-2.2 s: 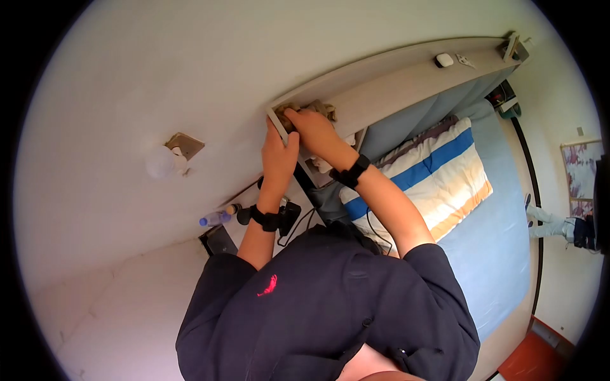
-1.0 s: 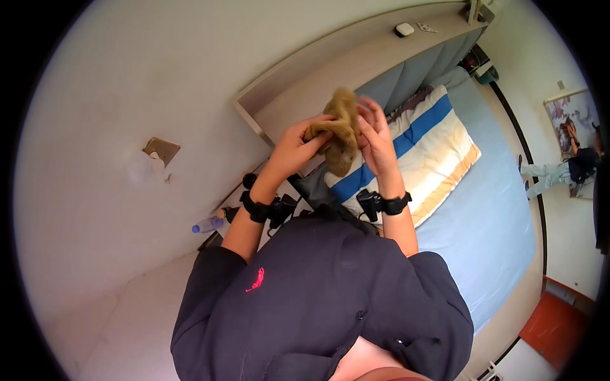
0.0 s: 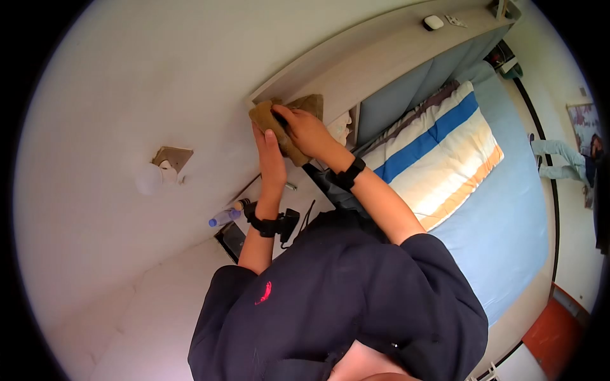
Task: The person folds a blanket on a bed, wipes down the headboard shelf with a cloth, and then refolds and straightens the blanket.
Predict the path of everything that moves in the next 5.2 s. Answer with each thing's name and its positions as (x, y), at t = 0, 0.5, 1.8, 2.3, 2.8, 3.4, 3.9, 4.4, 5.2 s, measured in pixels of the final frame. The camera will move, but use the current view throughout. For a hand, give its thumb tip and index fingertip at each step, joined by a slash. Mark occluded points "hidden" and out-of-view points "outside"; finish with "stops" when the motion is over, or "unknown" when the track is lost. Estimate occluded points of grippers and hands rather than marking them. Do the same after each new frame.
brown cleaning cloth: (284, 126) (293, 140) (353, 88) (322, 98) (329, 98) (356, 88) (318, 132) (280, 151) (250, 117)
left hand: (262, 127)/(249, 116) (287, 148)/(271, 131) (289, 148)/(267, 123) (286, 127)/(256, 107) (286, 130)/(259, 108) (301, 140)/(274, 120) (310, 173)/(307, 159) (239, 172)/(236, 160) (245, 116)/(234, 106)
right hand: (286, 124)/(278, 104) (308, 145)/(299, 128) (313, 106)/(312, 89) (287, 132)/(278, 108) (304, 134)/(298, 114) (319, 112)/(321, 91) (327, 143)/(313, 147) (302, 161)/(290, 146) (257, 144)/(257, 107)

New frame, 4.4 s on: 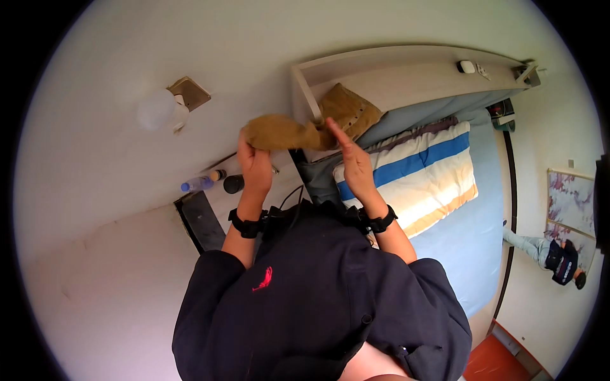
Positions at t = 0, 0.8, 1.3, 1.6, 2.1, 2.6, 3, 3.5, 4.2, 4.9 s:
brown cleaning cloth: (319, 129) (300, 83) (299, 87) (299, 110) (307, 130) (349, 177) (395, 192) (402, 187) (404, 189) (396, 185)
white plush toy: (345, 137) (345, 137) (345, 137) (345, 137) (345, 137) (345, 137) (353, 130) (360, 138) (357, 138) (385, 137)
left hand: (265, 135)/(265, 121) (289, 80)/(277, 66) (296, 101)/(301, 91) (303, 122)/(313, 117) (320, 144)/(316, 134) (323, 170)/(323, 163) (357, 120)/(328, 109) (343, 144)/(328, 130) (348, 137)/(323, 115) (352, 154)/(353, 131)
right hand: (341, 145)/(328, 127) (301, 112)/(324, 76) (307, 127)/(321, 109) (314, 140)/(317, 123) (321, 157)/(313, 144) (373, 185)/(367, 184) (408, 198)/(404, 199) (415, 191)/(411, 192) (417, 194)/(413, 195) (411, 186)/(407, 188)

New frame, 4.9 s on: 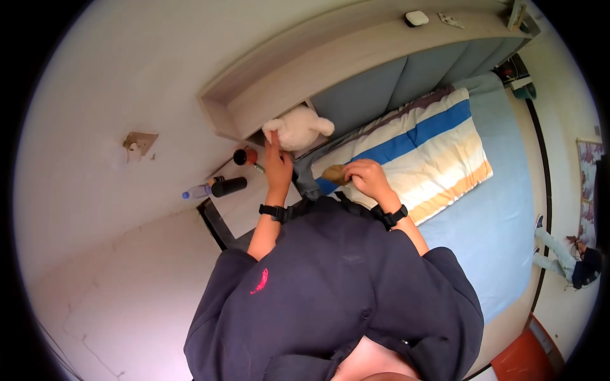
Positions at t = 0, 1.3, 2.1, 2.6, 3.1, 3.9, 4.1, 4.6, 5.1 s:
brown cleaning cloth: (335, 174) (296, 159) (276, 221) (209, 218) (229, 105) (287, 74) (320, 61) (300, 71) (279, 88)
white plush toy: (298, 128) (287, 116) stops
left hand: (286, 150)/(276, 128) (279, 213)/(275, 201) (253, 271)/(254, 269) (227, 263)/(229, 260) (227, 269)/(228, 265) (301, 104)/(286, 82) (336, 83)/(320, 60) (303, 107)/(287, 83) (256, 133)/(253, 114)
right hand: (356, 173)/(351, 176) (289, 132)/(294, 126) (274, 197)/(273, 191) (212, 210)/(204, 198) (246, 110)/(243, 93) (306, 77)/(298, 64) (341, 58)/(333, 46) (304, 80)/(308, 61) (263, 110)/(254, 104)

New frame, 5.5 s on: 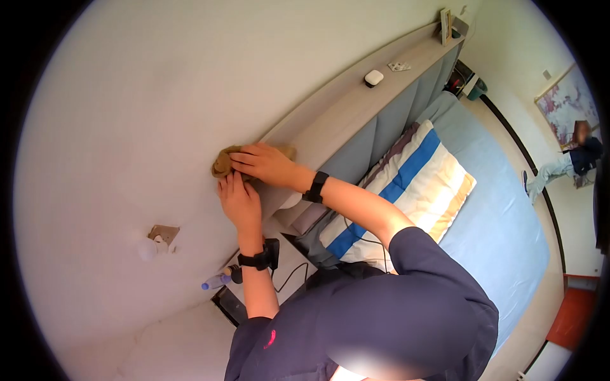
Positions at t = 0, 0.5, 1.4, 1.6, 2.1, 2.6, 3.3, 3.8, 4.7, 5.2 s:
brown cleaning cloth: (238, 158) (277, 120) (305, 106) (287, 165) (299, 177) (295, 157) (308, 163) (303, 157) (297, 168) (297, 168)
striped blanket: (405, 195) (405, 195) (405, 195) (405, 195) (405, 195) (405, 195) (405, 195) (405, 195) (405, 195) (403, 210)
left hand: (241, 184)/(235, 168) (289, 140)/(285, 127) (301, 126)/(305, 111) (281, 187)/(280, 173) (267, 192)/(261, 184) (230, 192)/(219, 186) (257, 204)/(254, 196) (302, 175)/(282, 164) (278, 198)/(260, 186) (335, 246)/(326, 232)
right hand: (247, 169)/(236, 164) (298, 128)/(288, 119) (317, 113)/(311, 102) (299, 170)/(285, 160) (318, 149)/(309, 141) (356, 79)/(334, 75) (351, 116)/(343, 100) (313, 157)/(305, 140) (331, 177)/(324, 164) (372, 291)/(382, 292)

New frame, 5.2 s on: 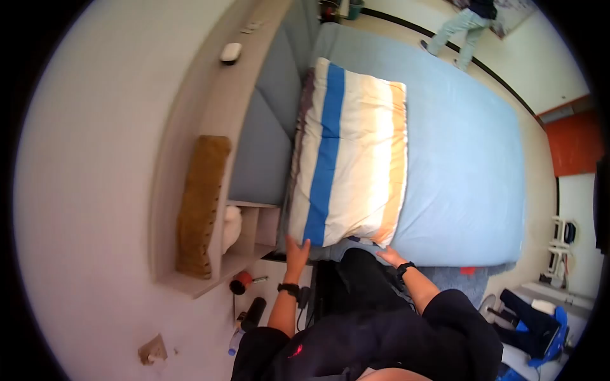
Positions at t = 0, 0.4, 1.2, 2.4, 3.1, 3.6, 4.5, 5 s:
striped blanket: (351, 157) (357, 157) (464, 175) (471, 177) (395, 170) (413, 179) (452, 186) (456, 193)
left hand: (309, 240)/(291, 231) (315, 221)/(311, 219) (468, 260)/(475, 253) (380, 208)/(375, 201) (333, 230)/(320, 217) (346, 244)/(337, 233) (431, 232)/(417, 215) (410, 218)/(408, 202)
right hand: (376, 252)/(385, 245) (390, 263)/(389, 254) (475, 234)/(476, 230) (411, 197)/(413, 186) (441, 251)/(443, 244) (450, 256)/(455, 237) (473, 290)/(470, 288) (476, 262)/(475, 258)

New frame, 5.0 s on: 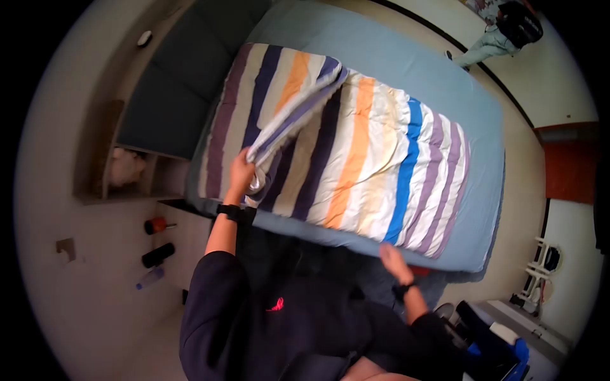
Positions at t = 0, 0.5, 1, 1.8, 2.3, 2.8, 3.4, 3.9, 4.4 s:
striped blanket: (338, 148) (299, 142) (267, 115) (296, 134) (315, 140) (364, 157) (416, 178) (385, 178) (368, 156)
left hand: (251, 163)/(253, 147) (254, 215)/(258, 222) (205, 129)/(217, 129) (197, 178)/(199, 179) (203, 202)/(203, 197) (263, 212)/(265, 209) (342, 239)/(338, 234) (344, 212)/(343, 208) (270, 242)/(272, 240)
right hand: (381, 250)/(382, 245) (283, 184)/(282, 184) (296, 115)/(286, 115) (275, 168)/(277, 165) (301, 179)/(310, 167) (402, 282)/(403, 286) (466, 239)/(464, 235) (482, 267)/(479, 265) (412, 188)/(414, 188)

